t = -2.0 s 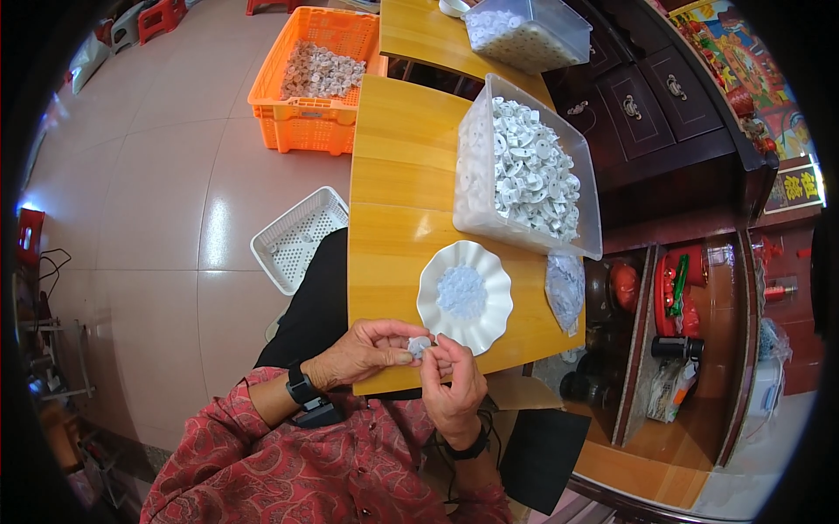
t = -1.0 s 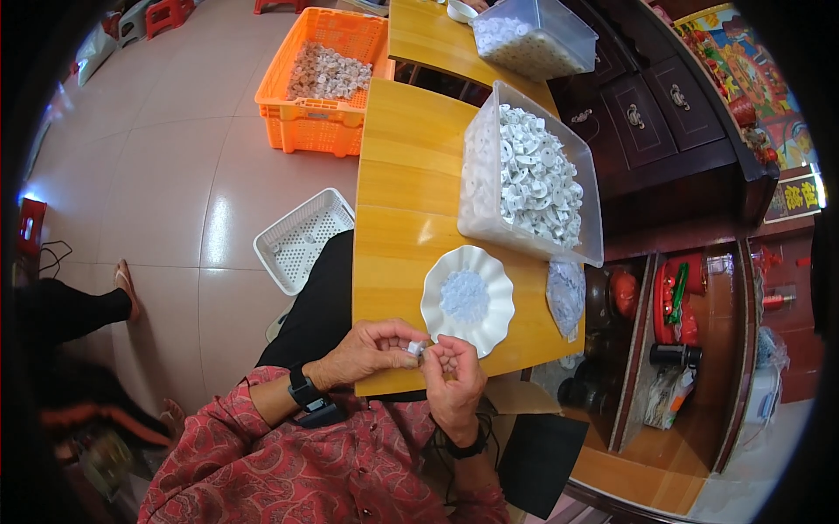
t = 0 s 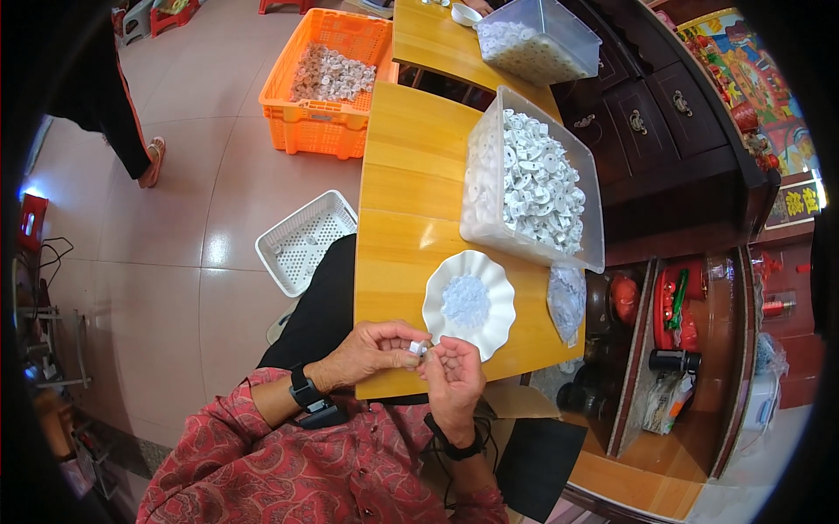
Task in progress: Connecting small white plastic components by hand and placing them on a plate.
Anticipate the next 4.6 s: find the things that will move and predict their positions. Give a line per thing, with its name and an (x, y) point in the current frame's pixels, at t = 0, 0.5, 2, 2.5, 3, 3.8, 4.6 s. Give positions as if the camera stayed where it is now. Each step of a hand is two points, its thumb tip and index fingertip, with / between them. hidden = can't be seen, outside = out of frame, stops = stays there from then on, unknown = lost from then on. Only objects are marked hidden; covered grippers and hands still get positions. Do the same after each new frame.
white round plastic component: hidden hidden (510, 305) (415, 353) (423, 364) (425, 356) (425, 346)
left hand: (414, 361)/(427, 341) (405, 356)/(417, 334) (399, 308)/(406, 283) (417, 364)/(431, 345) (424, 366)/(436, 353) (421, 346)/(434, 341) (414, 327)/(435, 330)
right hand: (429, 355)/(442, 339) (416, 346)/(429, 333) (494, 283)/(499, 277) (473, 343)/(476, 329) (474, 362)/(471, 341) (474, 354)/(479, 351) (462, 360)/(465, 354)

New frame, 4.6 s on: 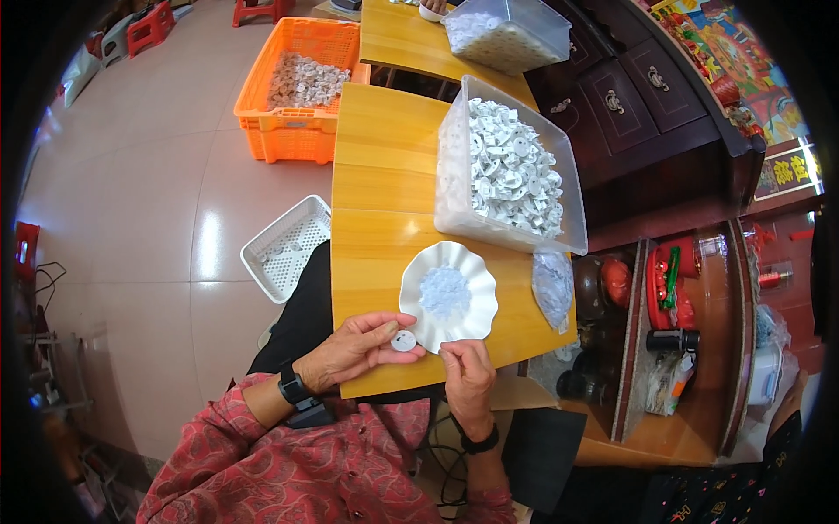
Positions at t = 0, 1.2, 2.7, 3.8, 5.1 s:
left hand: (392, 322)/(414, 324) (393, 334)/(409, 324) (397, 335)/(406, 324) (389, 331)/(397, 322) (290, 244)/(290, 245)
right hand: (445, 353)/(447, 346) (421, 346)/(425, 338) (418, 343)/(420, 338) (407, 340)/(411, 335) (500, 203)/(505, 195)

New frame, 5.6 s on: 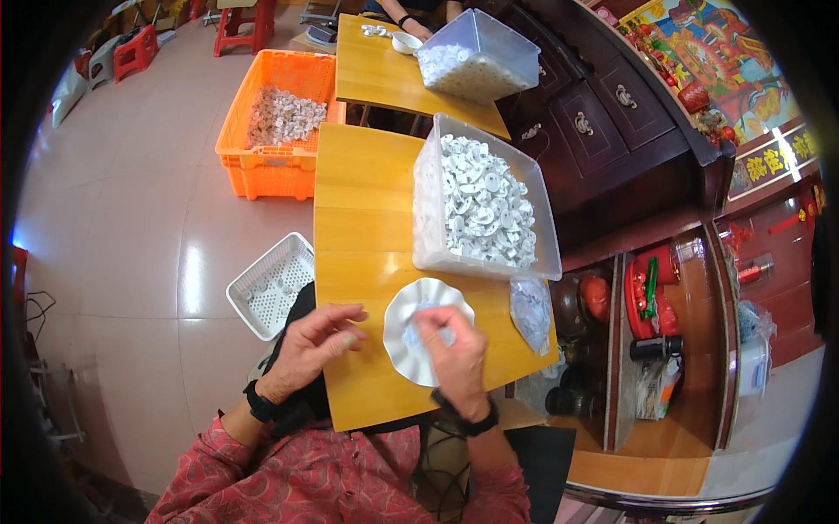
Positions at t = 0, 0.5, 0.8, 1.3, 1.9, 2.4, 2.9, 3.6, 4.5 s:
white round plastic component: (446, 337) (370, 378) (379, 381) (386, 376) (391, 372) (391, 366) (397, 374) (395, 373) (391, 364)
tiny translucent plastic insert: hidden hidden hidden hidden (436, 374) (425, 367) (407, 362) (406, 362) hidden
left hand: (348, 337)/(358, 313) (379, 384)/(385, 377) (391, 384)/(399, 370) (388, 368)/(395, 365) (384, 370)/(399, 357) (383, 369)/(395, 355) (391, 377)/(403, 366) (387, 376)/(400, 363) (383, 378)/(387, 354)
right hand: (427, 319)/(426, 315) (429, 367)/(429, 356) (442, 371)/(434, 355) (433, 390)/(436, 378) (443, 377)/(440, 371) (432, 370)/(428, 365) (409, 367)/(411, 362) (409, 372)/(412, 362) (400, 376)/(405, 367)

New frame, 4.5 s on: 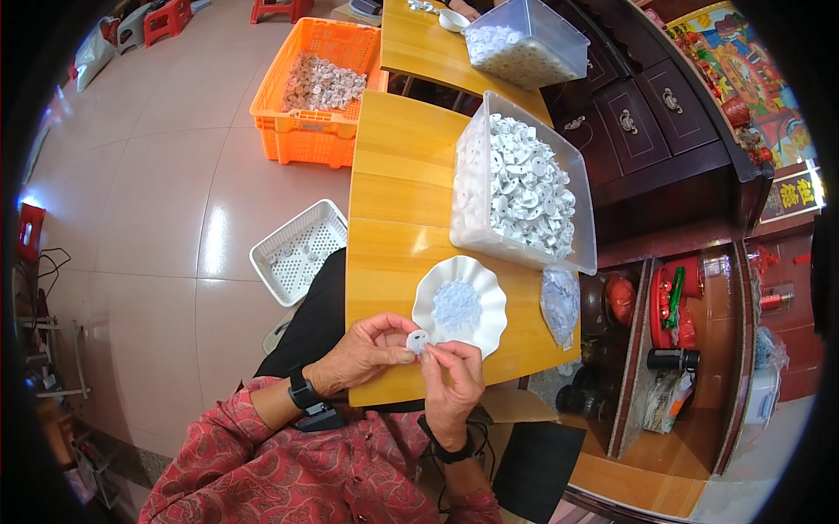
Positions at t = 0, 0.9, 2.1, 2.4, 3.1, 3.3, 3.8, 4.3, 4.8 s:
white round plastic component: hidden hidden hidden hidden hidden hidden (538, 219) (414, 329) (405, 346)
left hand: (408, 355)/(415, 331) (412, 367)/(416, 342) (406, 360)/(409, 336) (404, 357)/(407, 335) (293, 257)/(293, 259) (293, 253)/(292, 254) (351, 274)/(354, 267) (409, 339)/(419, 327) (407, 358)/(417, 342)
right hand: (426, 355)/(432, 346) (423, 360)/(429, 355) (418, 352)/(422, 353) (416, 350)/(415, 351) (509, 273)/(512, 269) (536, 237)/(537, 232) (542, 226)/(544, 229) (426, 346)/(432, 340) (455, 340)/(447, 315)

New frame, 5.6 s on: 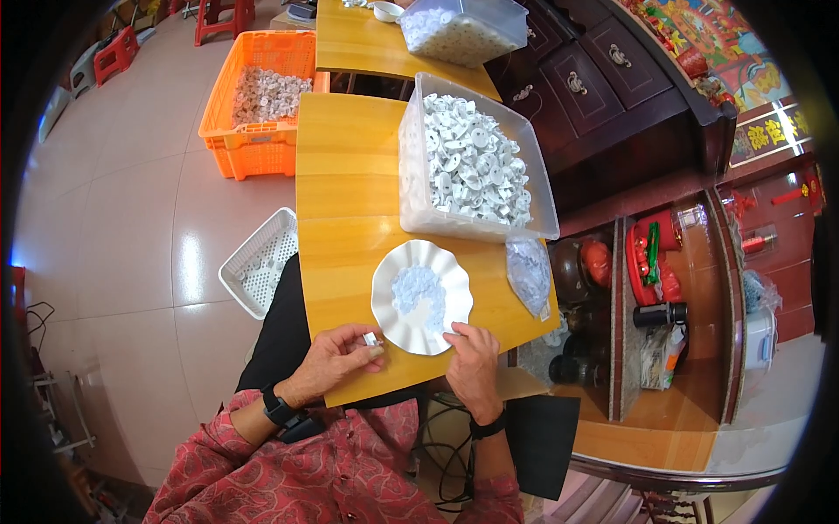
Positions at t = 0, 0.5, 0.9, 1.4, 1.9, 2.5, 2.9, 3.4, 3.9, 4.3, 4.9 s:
left hand: (376, 350)/(383, 337) (371, 348)/(378, 333) (370, 345)/(380, 331) (364, 343)/(382, 325) (362, 336)/(378, 325) (358, 330)/(380, 320) (359, 331)/(377, 325) (361, 335)/(372, 331) (356, 327)/(367, 330) stops
right hand: (460, 351)/(449, 335) (439, 359)/(437, 346) (437, 352)/(439, 348) (415, 344)/(410, 336) (408, 350)/(401, 336) (392, 349)/(400, 326) (390, 348)/(397, 322) (384, 349)/(387, 323) (380, 347)/(383, 321) (377, 345)/(382, 326) (375, 339)/(383, 320)

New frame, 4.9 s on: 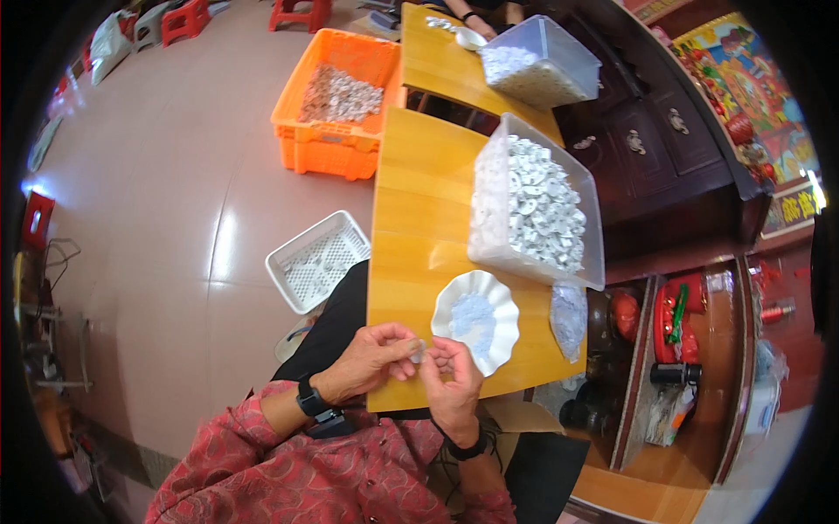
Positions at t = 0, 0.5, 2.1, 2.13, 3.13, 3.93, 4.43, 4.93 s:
white round plastic component: (417, 352) (323, 268) hidden hidden hidden hidden hidden hidden
white round plastic component: hidden hidden (408, 365) (409, 365) (415, 372) (425, 357) (432, 354) (440, 364)
left hand: (409, 340)/(415, 343) (316, 256)/(319, 261) (411, 373)/(419, 362) (411, 373)/(419, 362) (418, 377)/(425, 369) (417, 344)/(429, 349) (424, 337)/(440, 341) (439, 357)/(445, 357)
right hand: (427, 355)/(438, 339) (509, 290)/(513, 282) (451, 378)/(451, 369) (457, 377)/(457, 368) (471, 376)/(471, 359) (467, 369)/(471, 365) (465, 362)/(466, 352) (448, 365)/(462, 347)

